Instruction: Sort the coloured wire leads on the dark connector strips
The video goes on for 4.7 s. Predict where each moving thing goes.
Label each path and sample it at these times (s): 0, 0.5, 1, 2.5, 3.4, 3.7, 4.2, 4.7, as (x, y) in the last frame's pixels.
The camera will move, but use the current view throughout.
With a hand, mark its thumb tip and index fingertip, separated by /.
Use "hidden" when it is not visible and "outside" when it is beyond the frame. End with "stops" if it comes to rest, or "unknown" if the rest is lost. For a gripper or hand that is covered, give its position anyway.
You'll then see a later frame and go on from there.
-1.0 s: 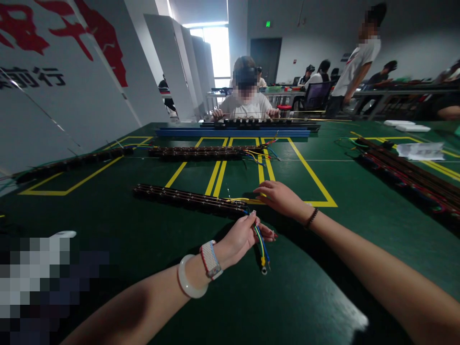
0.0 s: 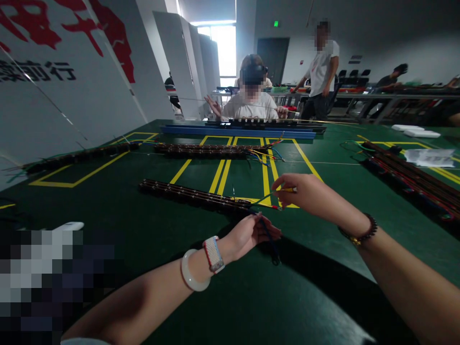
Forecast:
yellow wire lead: (246, 199) (246, 199) (246, 199) (246, 199) (246, 199) (246, 199) (251, 204) (256, 208)
green wire lead with yellow sleeve: (273, 194) (215, 195) (228, 201) (228, 200) (261, 225) (280, 222) (280, 222) (284, 232)
blue wire lead: (270, 240) (269, 241) (267, 238) (229, 232) (238, 225) (241, 223) (252, 240) (271, 235)
left hand: (260, 216)/(269, 223) (261, 217)/(269, 227) (263, 215)/(270, 226) (218, 201)/(221, 187) (273, 266)/(284, 245) (251, 226)/(242, 224) (264, 231)/(261, 236) (270, 218)/(275, 220)
right hand: (277, 194)/(273, 191) (212, 198)/(212, 200) (273, 203)/(271, 205) (272, 209)/(267, 207) (272, 209)/(266, 206) (273, 210)/(267, 209) (268, 215)/(264, 218) (266, 221)/(265, 219)

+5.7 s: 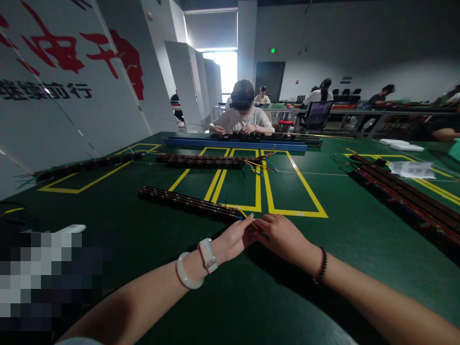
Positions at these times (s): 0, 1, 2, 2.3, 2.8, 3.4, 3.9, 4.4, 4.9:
yellow wire lead: (244, 215) (242, 214) (242, 214) (240, 216) (245, 222) (245, 222) (244, 217) (249, 202) (250, 207)
green wire lead with yellow sleeve: hidden hidden (259, 225) (260, 230) (264, 240) (261, 237) (263, 244) (256, 245) (256, 245)
blue wire lead: hidden (239, 220) (262, 235) (260, 235) (256, 235) hidden hidden (253, 250) (254, 249)
right hand: (257, 232)/(255, 226) (261, 223)/(260, 225) (262, 226)/(264, 230) (255, 234)/(256, 232) (256, 229)/(264, 236) (256, 250)/(258, 232) (263, 231)/(256, 227) (269, 203)/(265, 202) (266, 208)/(264, 206)

